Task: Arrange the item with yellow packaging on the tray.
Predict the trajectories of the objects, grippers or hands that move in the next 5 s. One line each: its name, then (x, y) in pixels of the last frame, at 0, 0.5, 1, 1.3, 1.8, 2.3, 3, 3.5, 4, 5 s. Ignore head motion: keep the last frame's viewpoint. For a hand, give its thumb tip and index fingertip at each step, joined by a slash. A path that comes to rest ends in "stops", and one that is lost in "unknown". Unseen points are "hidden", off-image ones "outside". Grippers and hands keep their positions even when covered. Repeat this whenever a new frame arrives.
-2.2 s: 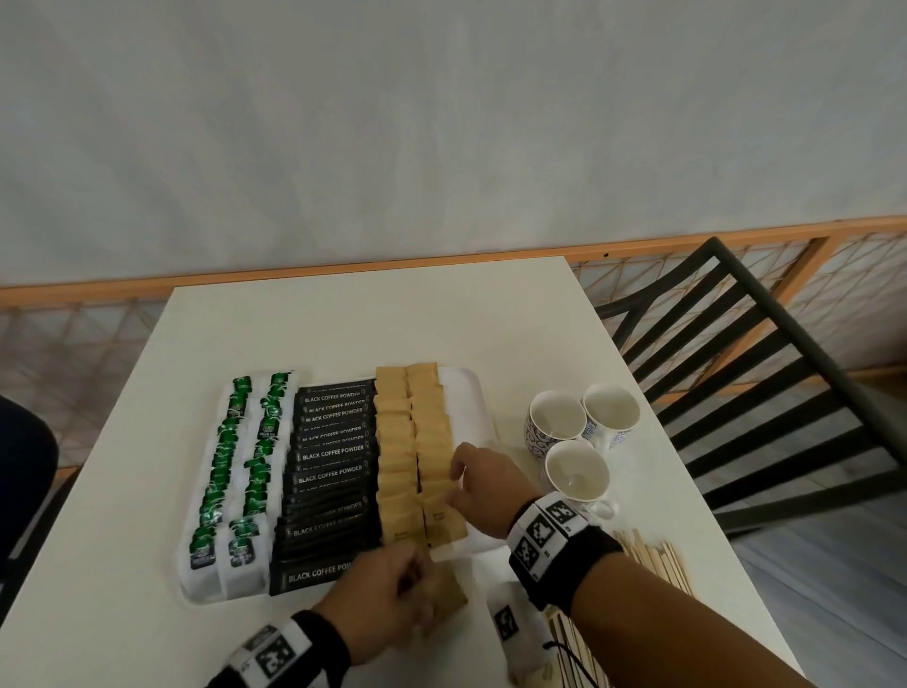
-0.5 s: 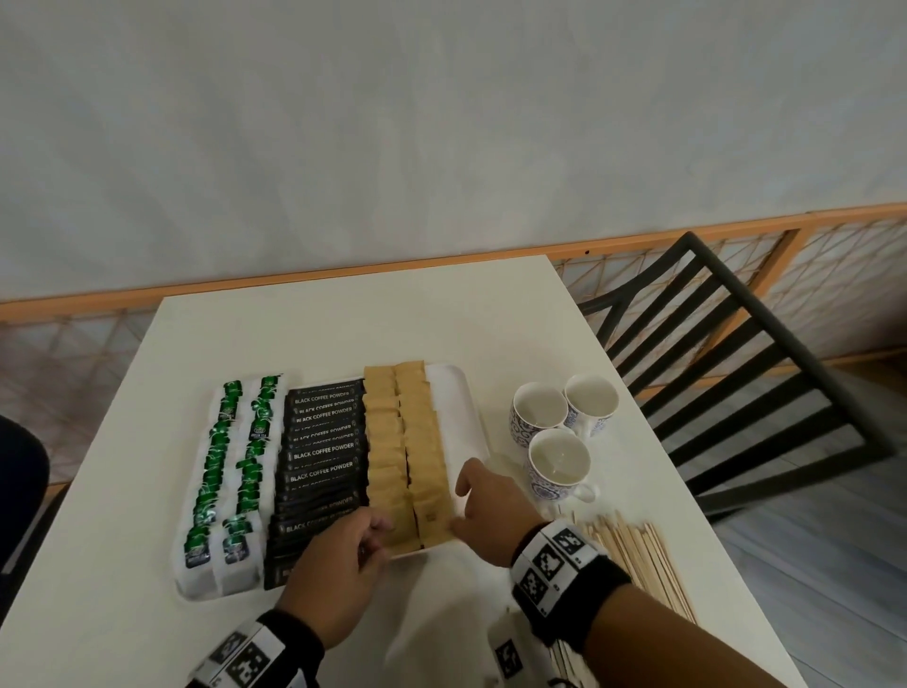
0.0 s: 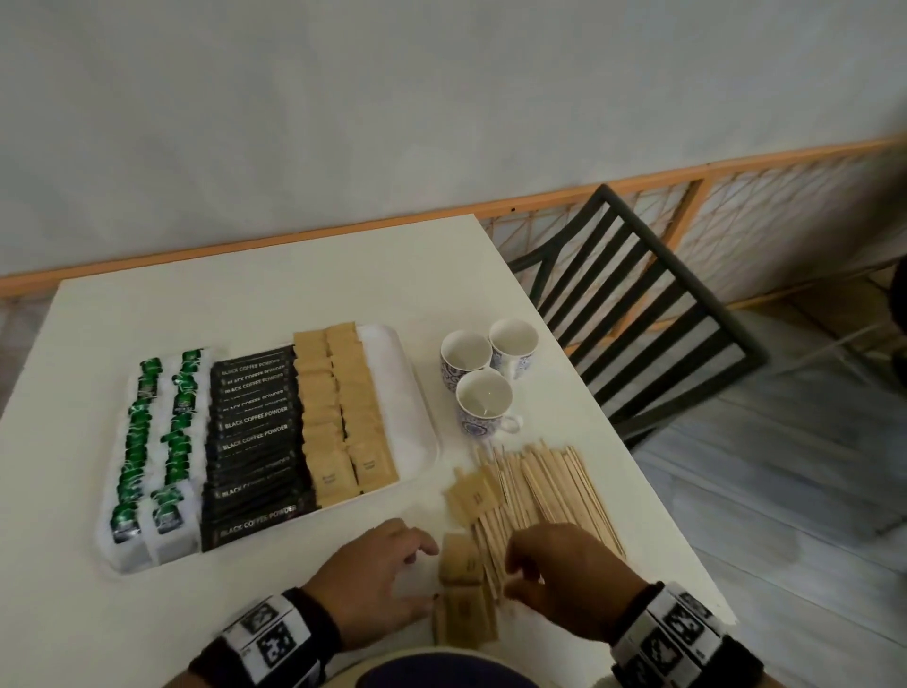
yellow paper sachet: (459, 557) (459, 557) (464, 544) (460, 529) (453, 500) (433, 487) (371, 459) (371, 455) hidden hidden
yellow paper sachet: (465, 616) (460, 612) (462, 598) (463, 590) (465, 577) (428, 557) (366, 512) (362, 501) (344, 469) (373, 450)
left hand: (441, 606)/(447, 556) (459, 611)/(450, 597) (440, 565)/(449, 544) (459, 578)/(460, 551) (471, 599)/(476, 525) (421, 565)/(403, 574) (357, 552)/(354, 532) (356, 525)/(339, 518) (327, 476)/(305, 492) (325, 460)/(329, 438)
right hand: (500, 582)/(501, 566) (479, 641)/(467, 589) (465, 620)/(448, 579) (461, 609)/(450, 585) (462, 532)/(464, 500) (440, 478)/(444, 478) (376, 467)/(386, 465) (375, 454)/(385, 457) (356, 445)/(361, 461) (374, 455)/(396, 459)

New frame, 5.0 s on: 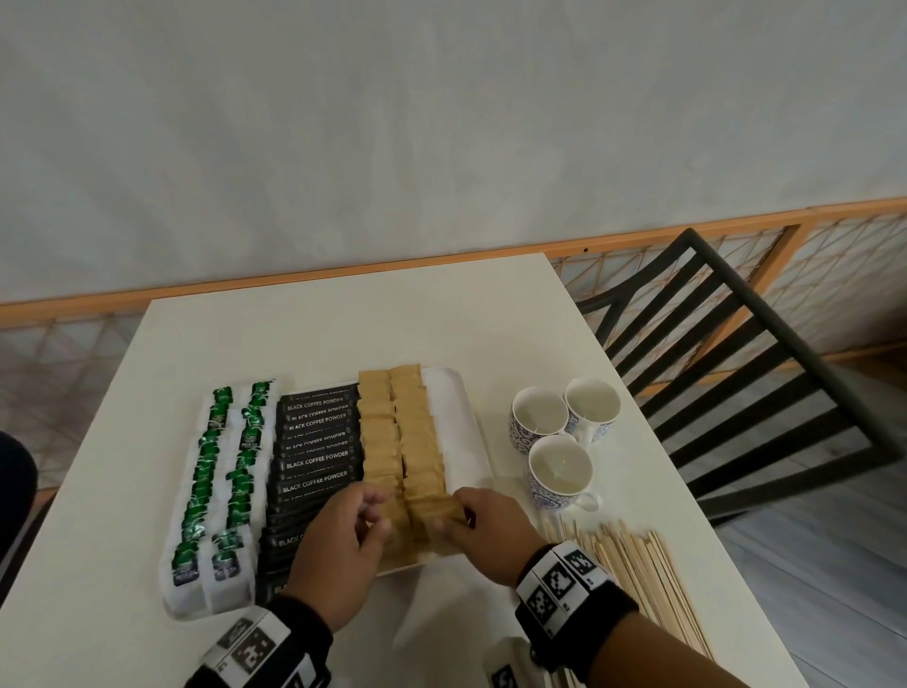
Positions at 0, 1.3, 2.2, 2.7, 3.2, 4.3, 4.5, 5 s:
yellow paper sachet: hidden hidden (526, 571) (527, 569) (434, 533) (426, 519) (429, 520) (422, 525)
left hand: (386, 524)/(393, 502) (407, 595)/(430, 562) (399, 621)/(401, 612) (402, 614)/(405, 604) (421, 534)/(400, 566) (383, 547)/(395, 538) (386, 552)/(391, 552) (393, 560)/(394, 556)
right hand: (436, 521)/(460, 529) (462, 532)/(463, 518) (514, 593)/(540, 539) (523, 553)/(529, 553) (456, 517)/(456, 519) (431, 531)/(452, 542) (437, 538)/(461, 544) (430, 515)/(456, 529)

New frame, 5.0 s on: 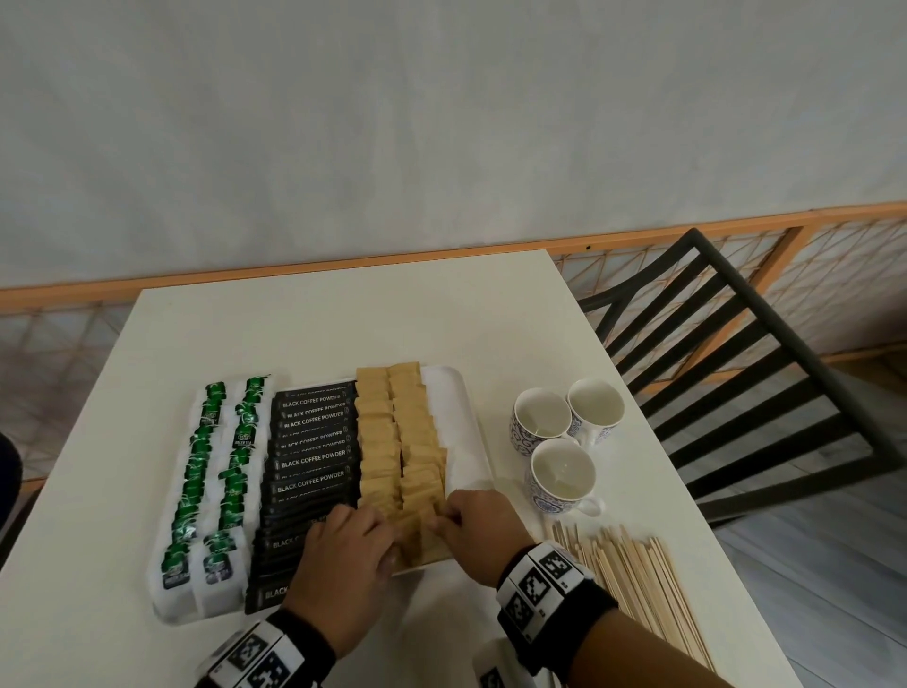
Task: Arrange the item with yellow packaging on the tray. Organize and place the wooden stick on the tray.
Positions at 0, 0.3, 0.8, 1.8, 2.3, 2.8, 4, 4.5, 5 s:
left hand: (392, 565)/(392, 560) (396, 566)/(407, 560) (401, 579)/(409, 559) (427, 524)/(421, 525) (390, 554)/(387, 530) (353, 544)/(371, 579) outside outside unknown
right hand: (429, 517)/(457, 534) (435, 516)/(444, 503) (448, 489)/(452, 476) (427, 428)/(434, 434) (418, 395)/(425, 399) (423, 395)/(428, 396) (633, 612)/(666, 593) (618, 611)/(645, 594) unknown

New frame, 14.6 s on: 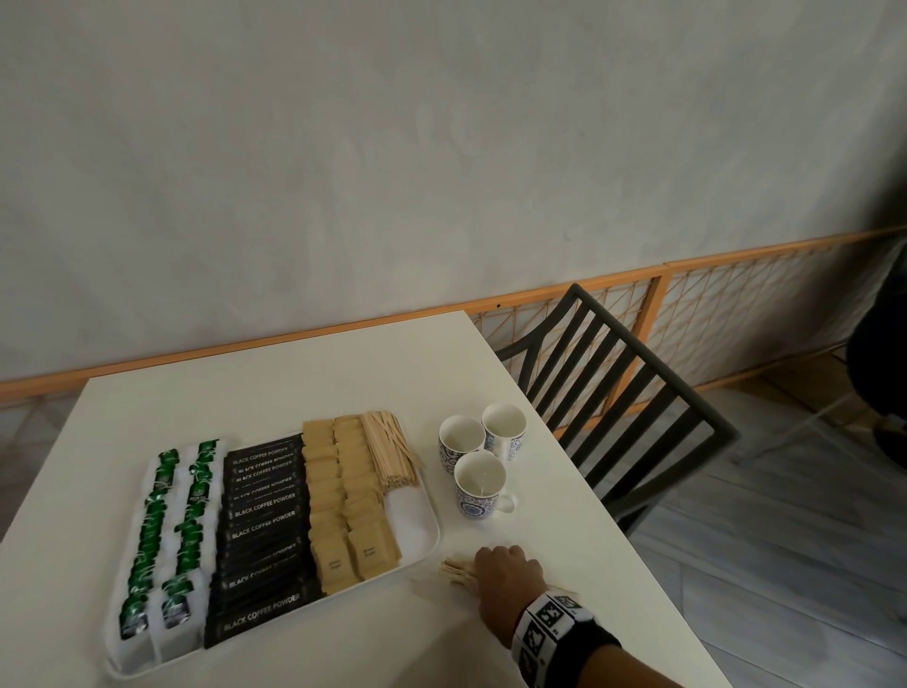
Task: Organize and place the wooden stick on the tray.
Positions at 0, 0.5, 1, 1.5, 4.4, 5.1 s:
bundle of wooden stir sticks: hidden hidden hidden hidden (358, 517) (397, 505)

